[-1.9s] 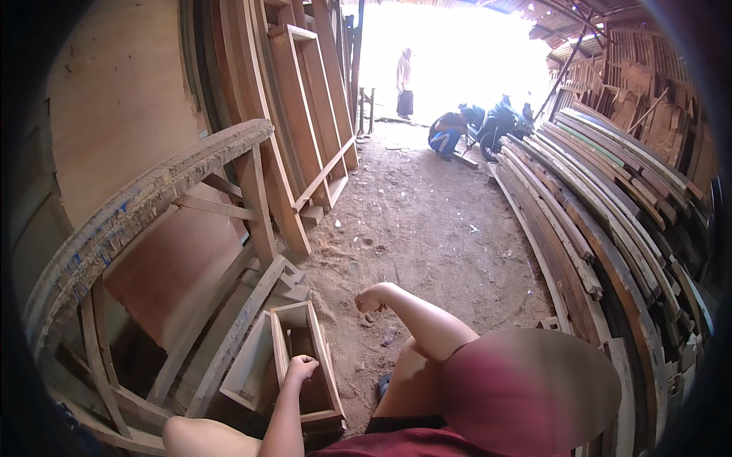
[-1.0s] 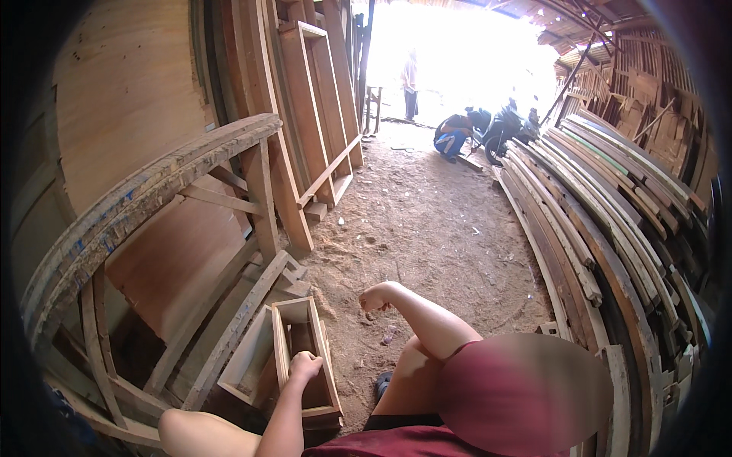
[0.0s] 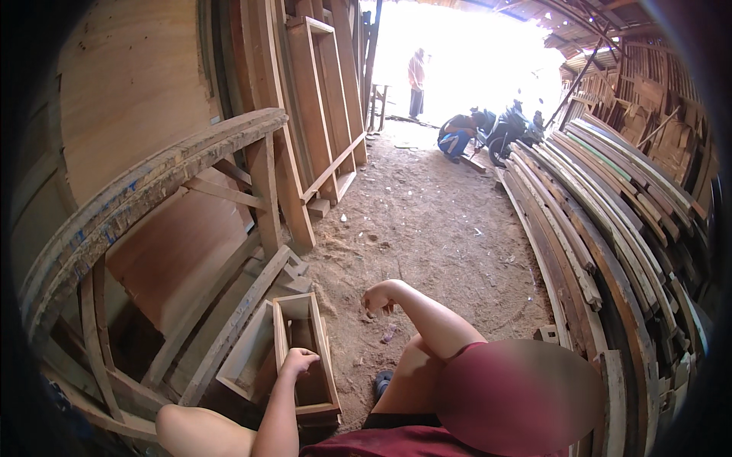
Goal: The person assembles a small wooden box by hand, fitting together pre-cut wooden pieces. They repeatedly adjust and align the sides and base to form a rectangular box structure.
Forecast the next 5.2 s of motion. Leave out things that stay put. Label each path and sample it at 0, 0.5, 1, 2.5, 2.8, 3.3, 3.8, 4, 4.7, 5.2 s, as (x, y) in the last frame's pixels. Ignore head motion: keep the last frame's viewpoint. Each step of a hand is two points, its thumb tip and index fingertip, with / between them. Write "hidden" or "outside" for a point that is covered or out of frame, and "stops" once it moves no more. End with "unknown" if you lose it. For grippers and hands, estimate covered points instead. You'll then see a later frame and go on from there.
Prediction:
small folded piece of sandpaper: hidden (359, 302) (376, 302) hidden hidden (364, 301) (367, 307) hidden hidden hidden
left hand: (319, 357)/(317, 359) (321, 358)/(316, 361) (308, 342)/(306, 343) (290, 354)/(271, 345) stops
right hand: (372, 313)/(368, 312) (366, 313)/(339, 308) (389, 310)/(353, 305) (370, 323)/(366, 322) (376, 325)/(373, 325) (373, 313)/(345, 313) (379, 314)/(367, 313) (385, 320)/(384, 317) (374, 320)/(360, 319) (375, 319)/(365, 317)

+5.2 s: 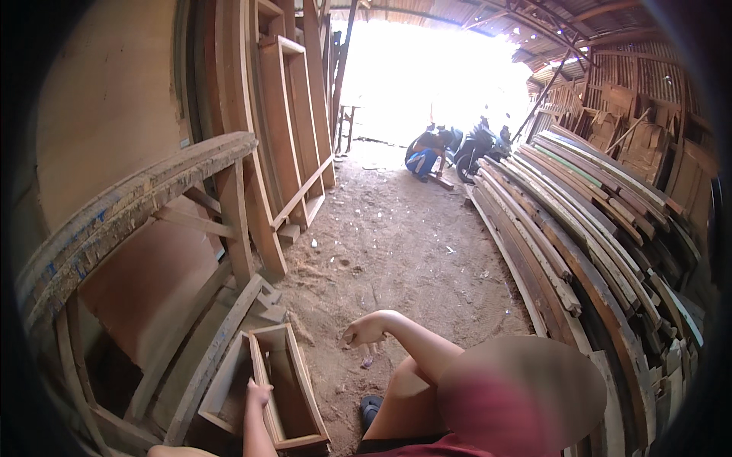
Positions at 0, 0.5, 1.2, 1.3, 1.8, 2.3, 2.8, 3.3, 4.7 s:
small folded piece of sandpaper: hidden hidden hidden hidden hidden hidden (336, 332) (316, 361) (308, 363)
right hand: (355, 347)/(344, 345) (359, 345)/(356, 343) (361, 343)/(358, 343) (360, 343)/(358, 343) (357, 345)/(360, 342) (361, 346)/(363, 343) (334, 342)/(336, 340) (310, 365)/(319, 367) (299, 358)/(304, 347)

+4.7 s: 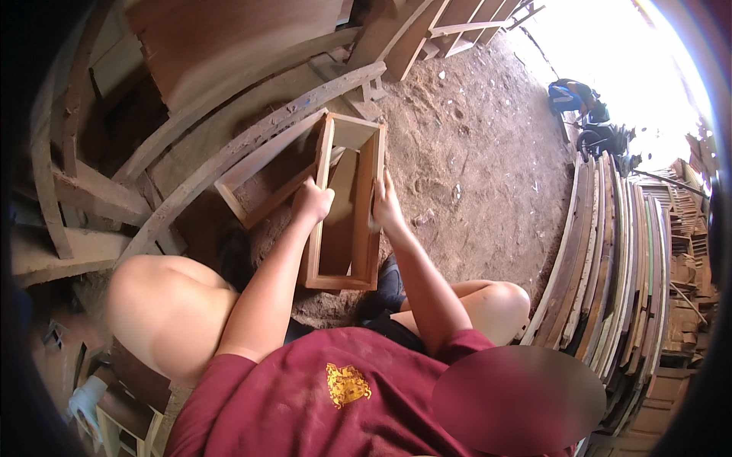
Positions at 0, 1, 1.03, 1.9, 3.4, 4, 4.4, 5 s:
small folded piece of sandpaper: (379, 189) (376, 168) (376, 167) (381, 139) (381, 124) (374, 127) (375, 135) hidden
left hand: (324, 191)/(312, 185) (324, 189)/(314, 173) stops
right hand: (375, 178)/(384, 168) (379, 168)/(390, 161) (378, 178)/(389, 169) (380, 136)/(392, 134) (381, 115)/(385, 123) (374, 123)/(375, 131) (372, 127)/(370, 137) (371, 231)/(372, 220)

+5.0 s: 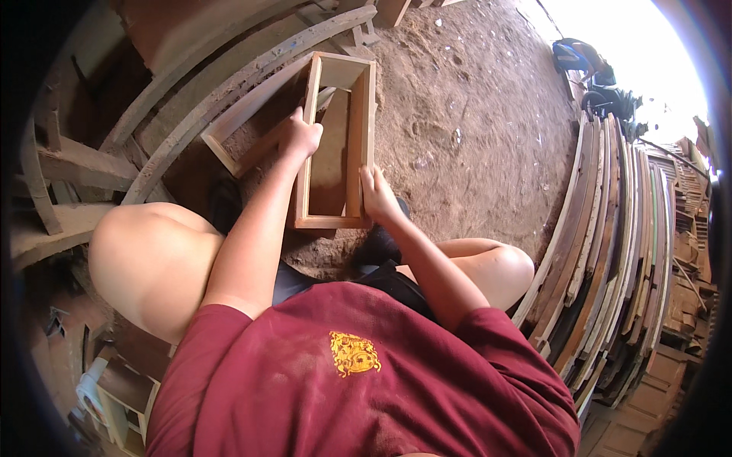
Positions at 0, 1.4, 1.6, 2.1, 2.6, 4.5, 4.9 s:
right hand: (367, 170)/(369, 160) (368, 194)/(381, 171) (369, 189)/(385, 171) (371, 194)/(383, 167) (368, 216)/(380, 189) (378, 79)/(380, 78) (367, 81)/(382, 78)

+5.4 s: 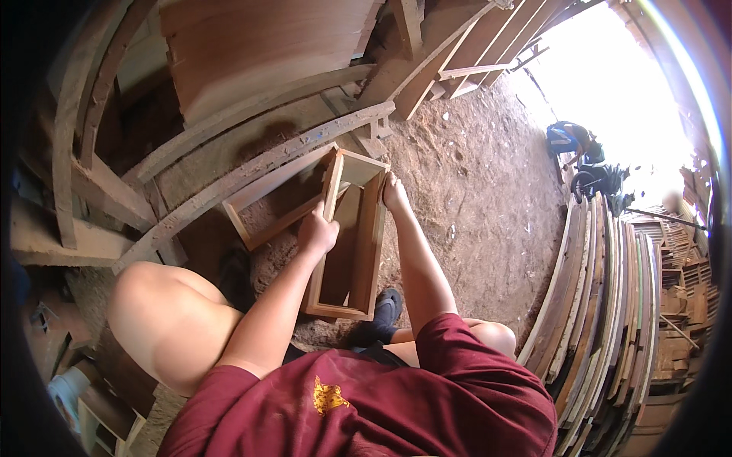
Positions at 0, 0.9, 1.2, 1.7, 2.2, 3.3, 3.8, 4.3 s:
small folded piece of sandpaper: (371, 180) (360, 177) (345, 180) (348, 187) hidden (409, 206) (387, 171) (386, 207)
left hand: (324, 222)/(313, 202) (325, 222)/(315, 197) (330, 222)/(323, 199) (333, 218)/(323, 199) (331, 222)/(320, 195) (337, 216)/(336, 200) (322, 221)/(324, 182) (322, 219)/(320, 182)
right hand: (377, 173)/(379, 169) (368, 176)/(369, 166) (358, 189)/(358, 188) (364, 201)/(361, 201) (367, 218)/(363, 221) (401, 199)/(400, 200) (384, 163)/(386, 178) (380, 202)/(383, 212)

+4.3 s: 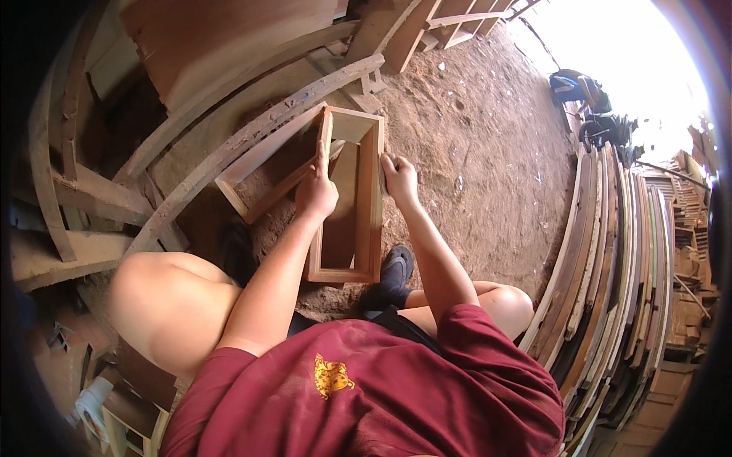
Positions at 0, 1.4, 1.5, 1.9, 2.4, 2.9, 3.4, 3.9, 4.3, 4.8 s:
small folded piece of sandpaper: (392, 162) (391, 201) (389, 183) (386, 183) (386, 216) (382, 264) (378, 254) (382, 267) (379, 269) (376, 248)
left hand: (325, 180)/(318, 142) (324, 178)/(312, 153) (323, 178)/(311, 152) (323, 176)/(311, 150) (324, 176)/(312, 150) (323, 176)/(311, 149) (321, 176)/(307, 148) stops
right hand: (385, 157)/(390, 167) (383, 193)/(388, 206) (381, 178)/(386, 189) (380, 180)/(383, 187) (378, 217)/(383, 219) (376, 264)/(380, 265) (373, 262)/(376, 257) (377, 271)/(383, 265) (372, 275)/(377, 270) (369, 257)/(371, 255)

